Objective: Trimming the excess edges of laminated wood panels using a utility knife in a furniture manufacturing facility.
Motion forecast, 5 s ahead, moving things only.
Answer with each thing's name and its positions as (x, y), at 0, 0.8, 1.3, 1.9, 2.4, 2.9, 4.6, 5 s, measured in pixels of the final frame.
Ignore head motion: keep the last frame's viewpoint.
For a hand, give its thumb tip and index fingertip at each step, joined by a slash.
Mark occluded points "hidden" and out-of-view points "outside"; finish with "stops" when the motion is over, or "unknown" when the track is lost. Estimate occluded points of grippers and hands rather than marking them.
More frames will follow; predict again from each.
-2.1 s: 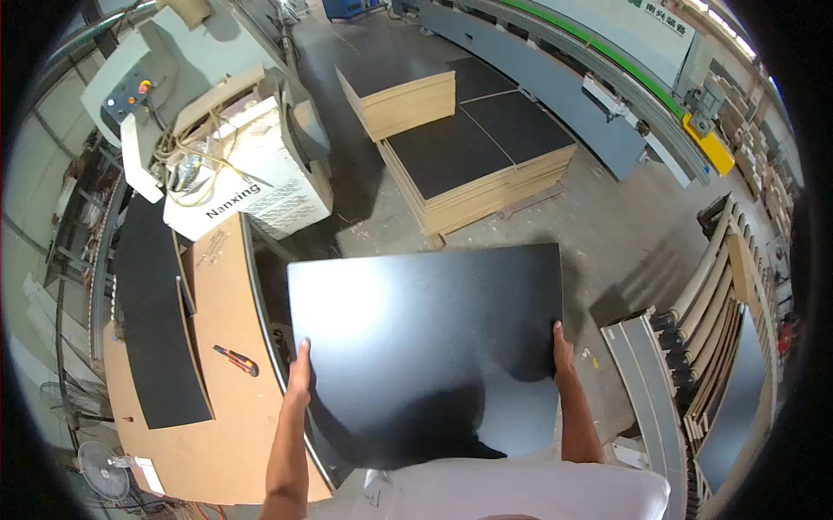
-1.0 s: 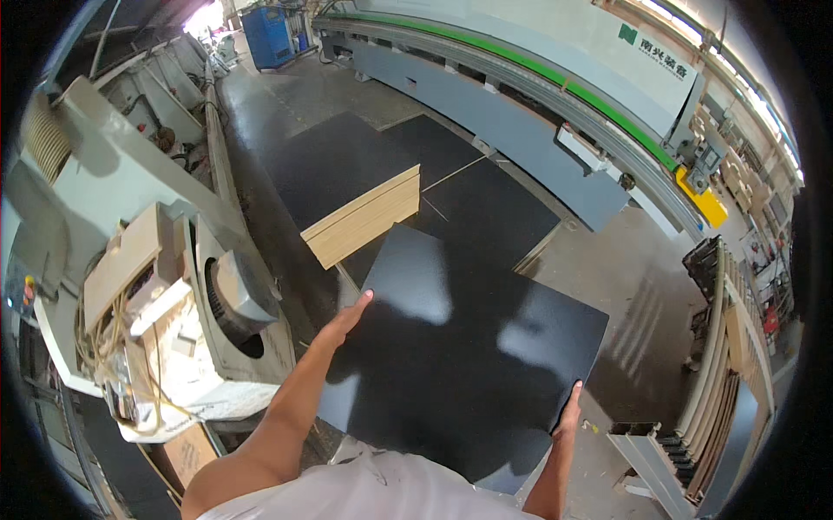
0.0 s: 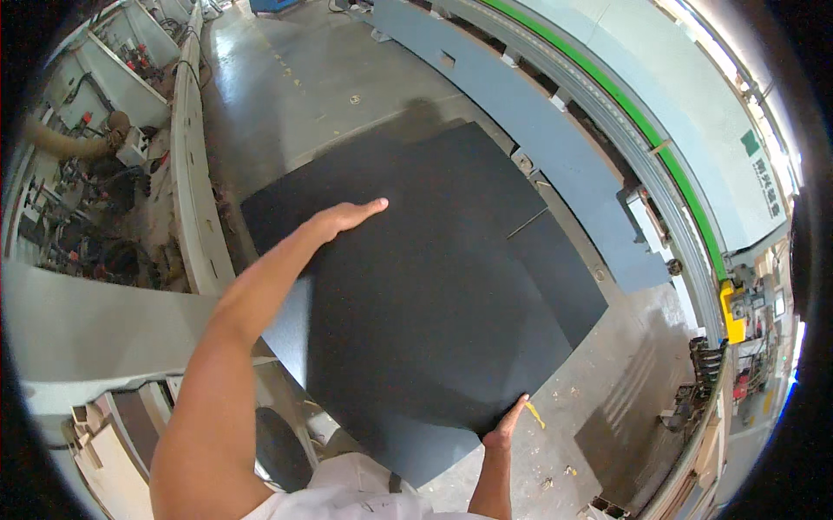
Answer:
stack of black laminated panels: (410, 331) (375, 268) (363, 236) (375, 242) (355, 247) (354, 247) (362, 279) (362, 279)
left hand: (387, 205)/(371, 224) (331, 159)/(311, 164) (322, 147)/(310, 158) (286, 192)/(259, 173) (303, 363)/(320, 363) (330, 373)/(331, 378) (366, 411)/(363, 404) (403, 518)/outside
right hand: (530, 394)/(503, 386) (501, 357)/(479, 354) (463, 308)/(440, 315) (518, 275)/(537, 284) (492, 255)/(491, 269) (505, 250)/(498, 262) (570, 483)/(565, 483) (541, 468)/(537, 465)

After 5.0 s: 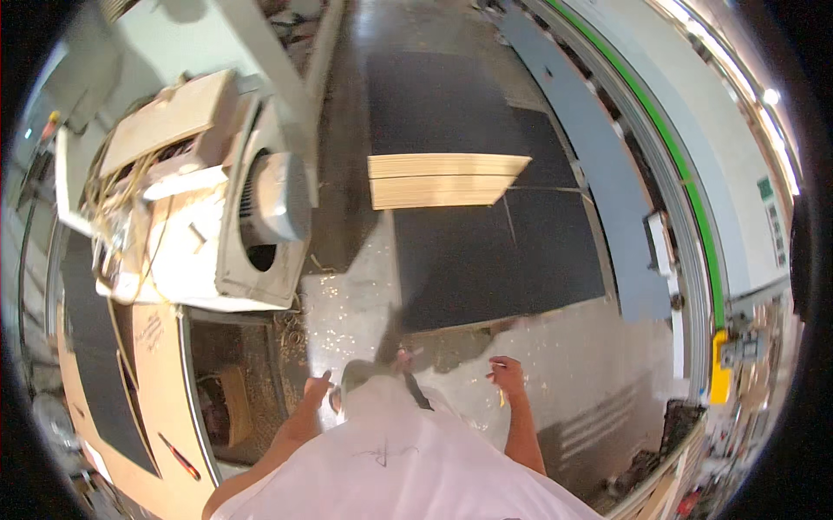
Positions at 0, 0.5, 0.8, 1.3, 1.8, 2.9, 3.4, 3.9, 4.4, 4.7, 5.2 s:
black laminated panel: (115, 409) (115, 409) (115, 409) (115, 409) (115, 409) (115, 409) (115, 409) (114, 403) (125, 392) (115, 346) (119, 326)
left hand: (333, 373)/(335, 385) (324, 447)/(330, 447) (328, 506)/(334, 504) outside outside outside (141, 493)/(143, 491) (108, 433)/(105, 427) (102, 406)/(96, 402) (88, 374)/(85, 367) (89, 357)/(91, 353)
right hand: (493, 367)/(490, 366) (435, 379)/(436, 378) (381, 403)/(384, 399) (280, 427)/(287, 428) (192, 484)/(184, 472) outside/(214, 517) outside/(214, 517) (177, 482)/(191, 482) (158, 436)/(169, 440) (142, 386)/(152, 388) (141, 367)/(160, 370)

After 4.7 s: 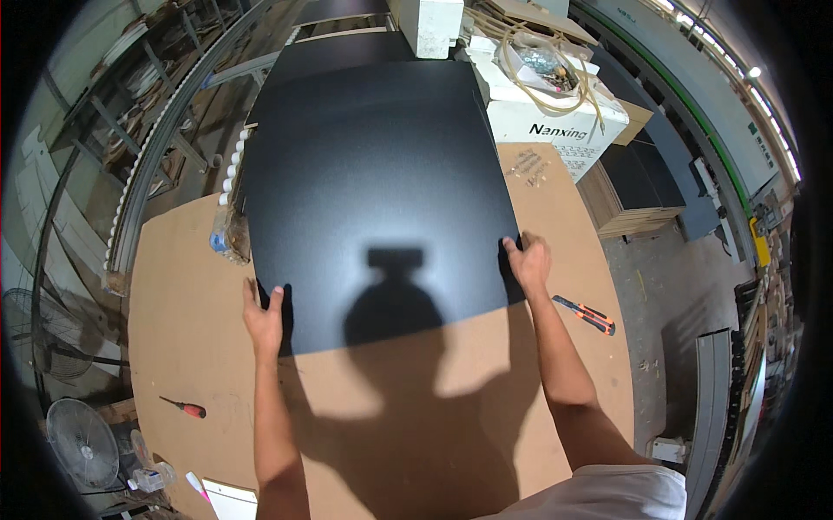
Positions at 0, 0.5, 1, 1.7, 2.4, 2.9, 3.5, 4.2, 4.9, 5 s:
black laminated panel: (384, 221) (385, 196) (417, 383) (500, 487) (558, 452) (553, 447) (544, 444) (539, 438) stops
black laminated panel: (345, 48) (345, 48) (345, 48) (345, 48) (345, 48) (345, 48) (345, 48) (345, 48) (374, 210) (368, 216)
left hand: (274, 292)/(248, 288) (267, 267)/(260, 266) (282, 438)/(283, 446) outside outside outside outside (290, 366)/(274, 359) (250, 261)/(262, 273) (246, 268)/(257, 281)
right hand: (506, 244)/(524, 242) (502, 217)/(508, 229) (547, 386)/(556, 390) (581, 476)/(585, 468) (623, 461)/(632, 457) (609, 459)/(619, 465) (610, 456)/(614, 457) (574, 456)/(596, 444) (464, 289)/(494, 297) (487, 281)/(490, 293)

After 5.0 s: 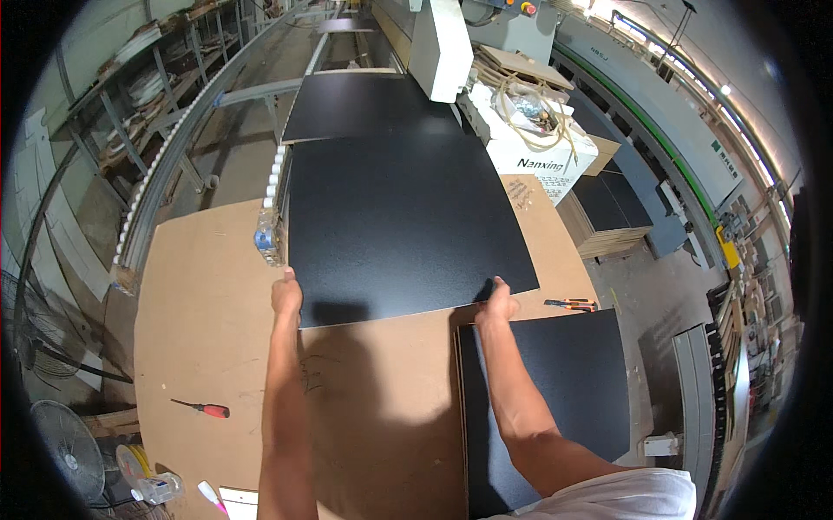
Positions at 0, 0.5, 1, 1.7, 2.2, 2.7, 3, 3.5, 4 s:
black laminated panel: (404, 227) (448, 329) (534, 432) (536, 413) (541, 409) (539, 402) (545, 410) stops
black laminated panel: (367, 105) (367, 105) (367, 105) (367, 105) (367, 105) (367, 105) (367, 105) (367, 105) (393, 210)
left hand: (288, 267)/(293, 282) (306, 404)/(317, 406) (391, 492)/(398, 493) (447, 492)/(432, 490) (460, 481)/(447, 478) (461, 475)/(444, 475) (426, 416)/(422, 417) (360, 263)/(325, 268) (305, 251)/(290, 261)
right hand: (499, 278)/(499, 291) (557, 379)/(553, 385) (596, 485)/(592, 488) (578, 472)/(570, 476) (582, 458)/(570, 471) (584, 463)/(590, 467) (566, 465)/(598, 454) (561, 467)/(592, 457) (565, 462)/(589, 456)

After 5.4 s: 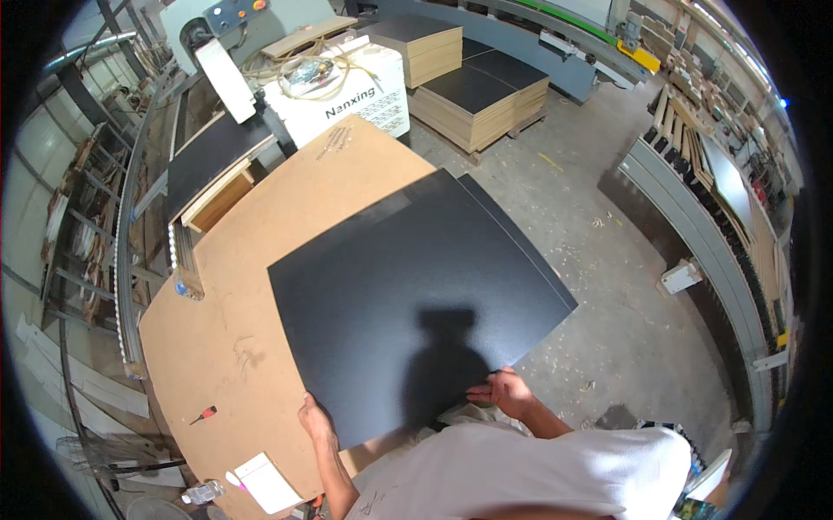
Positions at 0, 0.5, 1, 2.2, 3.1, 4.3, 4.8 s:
black laminated panel: (414, 305) (448, 295) (437, 295) (487, 298) (476, 248) (507, 201) (529, 191)
left hand: (304, 396)/(321, 408) (354, 391)/(330, 397) (380, 385)/(363, 391) (443, 403)/(447, 410) (390, 421)/(369, 396) (588, 176)/(562, 176) (607, 168)/(575, 141)
right hand: (487, 375)/(484, 376) (531, 338)/(540, 347) (513, 241)/(527, 236) (507, 205)/(519, 216) (578, 156)/(546, 150) (592, 97)/(536, 65) (598, 112)/(552, 98)

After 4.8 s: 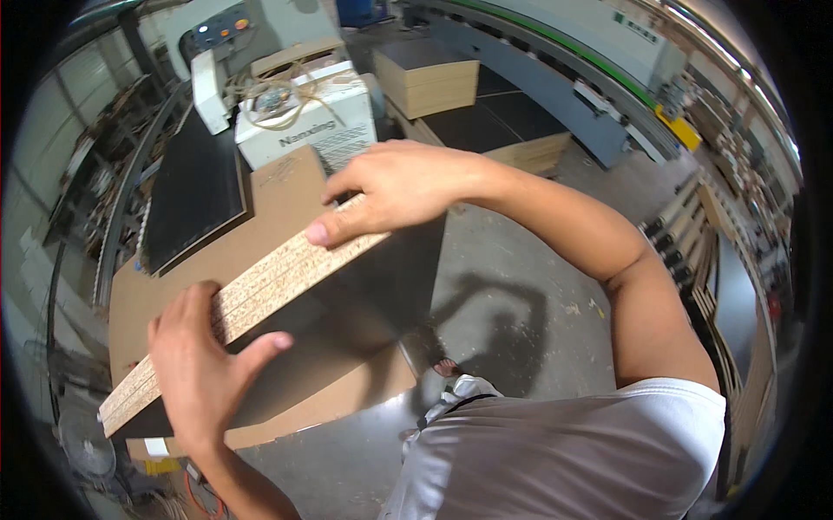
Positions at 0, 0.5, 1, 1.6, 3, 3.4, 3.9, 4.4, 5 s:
black laminated panel: (306, 305) (322, 294) (318, 296) (319, 288) (318, 300) (314, 311) (316, 304) (311, 301) (305, 307)
orange and black utility knife: (310, 249) (310, 249) (326, 270) (515, 165) (519, 196) (477, 164) (424, 117) (456, 112) (373, 227)
left hand: (297, 336)/(221, 298) (363, 311)/(269, 288) (359, 303)/(280, 288) (360, 292)/(272, 294) (358, 296)/(272, 301) (364, 312)/(275, 312) (357, 305)/(274, 300) (360, 301)/(273, 301) (365, 311)/(275, 293)
right hand: (327, 249)/(348, 201) (330, 226)/(334, 216) (356, 271)/(349, 263) (519, 215)/(503, 186) (556, 217)/(549, 177) (494, 175)/(495, 155) (434, 187)/(444, 177) (450, 177)/(447, 161) (380, 240)/(389, 242)

